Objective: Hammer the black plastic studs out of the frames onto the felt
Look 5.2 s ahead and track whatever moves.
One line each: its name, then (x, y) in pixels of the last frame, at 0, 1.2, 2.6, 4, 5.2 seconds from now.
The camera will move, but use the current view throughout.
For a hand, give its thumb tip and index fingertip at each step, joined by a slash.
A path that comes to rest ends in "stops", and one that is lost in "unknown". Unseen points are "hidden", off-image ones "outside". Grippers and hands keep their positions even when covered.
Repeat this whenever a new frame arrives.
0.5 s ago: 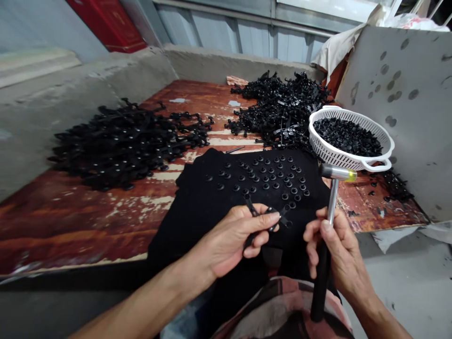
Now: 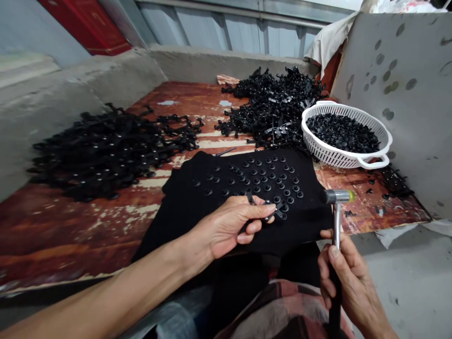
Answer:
small mallet with yellow tip: (337, 242) (330, 235) (337, 231) (323, 218) (319, 227)
black plastic stud frame: (267, 211) (270, 209) (251, 196) (265, 214) (267, 214)
left hand: (275, 208)/(263, 211) (278, 210)/(265, 210) (263, 195)/(248, 192) (280, 205)/(263, 215) (277, 204)/(264, 212)
right hand: (330, 244)/(320, 234) (333, 256)/(331, 218) (333, 242)/(333, 216) (315, 219)/(313, 218) (319, 238)/(311, 223)

